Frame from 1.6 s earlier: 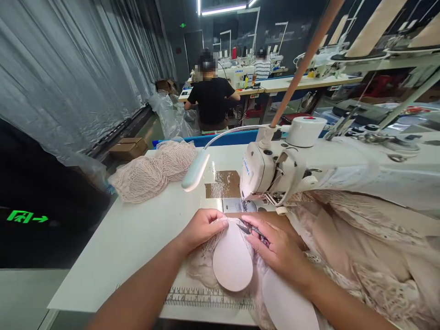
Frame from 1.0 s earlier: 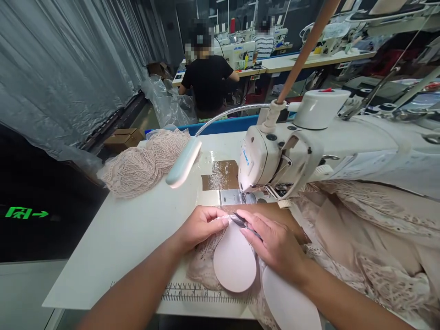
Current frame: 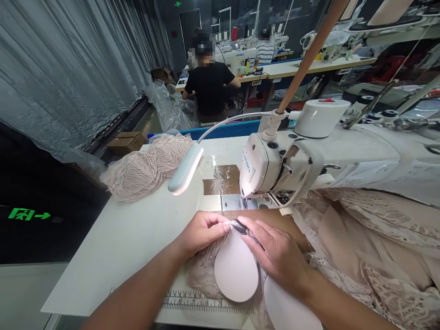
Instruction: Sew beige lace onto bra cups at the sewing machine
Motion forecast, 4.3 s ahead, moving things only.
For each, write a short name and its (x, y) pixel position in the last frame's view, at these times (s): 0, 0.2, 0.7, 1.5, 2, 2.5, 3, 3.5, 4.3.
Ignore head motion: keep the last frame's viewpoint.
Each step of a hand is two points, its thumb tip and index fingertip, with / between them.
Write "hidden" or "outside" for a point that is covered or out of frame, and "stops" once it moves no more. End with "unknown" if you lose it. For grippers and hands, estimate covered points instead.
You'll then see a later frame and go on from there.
pale bra cup with beige lace: (232, 267) (232, 267) (233, 267) (234, 270) (235, 276) (230, 279) (230, 277) (228, 280) (227, 273)
small black thread snips: (245, 230) (244, 230) (240, 230) (253, 235) (256, 235) (238, 270) (238, 269) (236, 275) (236, 229)
left hand: (231, 226)/(232, 231) (231, 226)/(233, 231) (232, 228)/(232, 233) (235, 232)/(234, 235) (236, 235)/(234, 239) (224, 235)/(209, 226) (225, 233)/(226, 216) (230, 227)/(225, 233) (224, 219)/(218, 228)
right hand: (248, 235)/(241, 219) (248, 234)/(241, 218) (245, 235)/(239, 219) (241, 232)/(245, 237) (252, 231)/(250, 236) (239, 264)/(240, 268) (236, 270)/(236, 268) (230, 288)/(235, 271) (237, 228)/(229, 228)

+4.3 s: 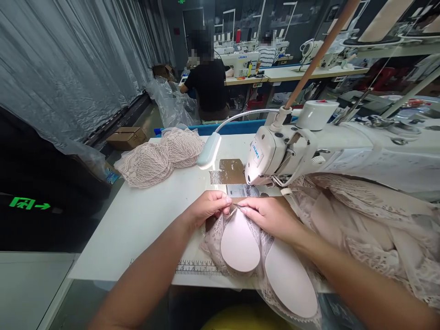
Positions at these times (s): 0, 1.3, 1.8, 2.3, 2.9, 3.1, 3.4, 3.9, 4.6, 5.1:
pale bra cup with beige lace: (236, 243) (235, 236) (236, 237) (231, 220) (236, 210) (237, 208) (236, 208) (233, 202) (233, 200) (231, 196)
small black thread snips: (244, 208) (270, 196) (294, 204) stops
left hand: (234, 199)/(228, 208) (228, 195)/(230, 191) (233, 206)/(238, 202) (246, 215)/(245, 210) (243, 209)/(249, 194) (241, 207)/(249, 194) (238, 205)/(248, 195) (246, 205)/(253, 200) (247, 203)/(254, 199) (244, 200)/(249, 195)
right hand: (244, 208)/(237, 209) (278, 201)/(274, 197) (255, 217)/(248, 214) (257, 215)/(256, 219) (254, 211)/(251, 203) (253, 211)/(251, 203) (253, 211)/(251, 203) (259, 206)/(253, 207) (262, 207)/(253, 205) (262, 207)/(251, 203)

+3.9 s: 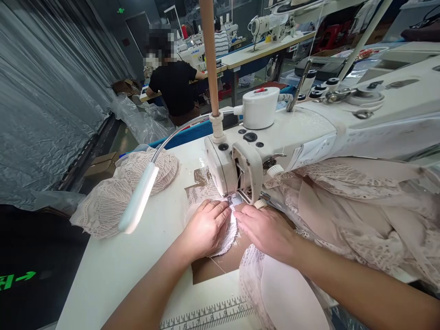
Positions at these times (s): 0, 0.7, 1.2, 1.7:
pale bra cup with beige lace: (214, 223) (212, 220) (210, 216) (202, 217)
left hand: (227, 223)/(235, 212) (227, 220)/(234, 212) (224, 216)/(230, 207) (216, 219)/(218, 211)
right hand: (241, 219)/(237, 220) (245, 219)/(236, 218) (245, 220)/(233, 216) (275, 251)/(274, 256)

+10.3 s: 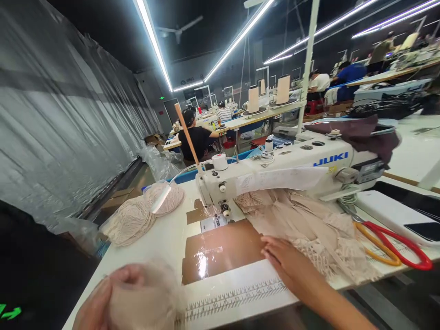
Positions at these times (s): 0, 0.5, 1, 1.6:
pale bra cup with beige lace: hidden (159, 251) (164, 246) (166, 245)
pale bra cup with beige lace: (143, 298) (161, 310) (154, 307) (174, 296)
left hand: (118, 270)/(132, 266) (177, 277)/(186, 258) (170, 285)/(186, 266) (178, 256)/(191, 252)
right hand: (267, 251)/(261, 249) (207, 266)/(204, 273) (168, 267)/(180, 284) (221, 263)/(214, 238)

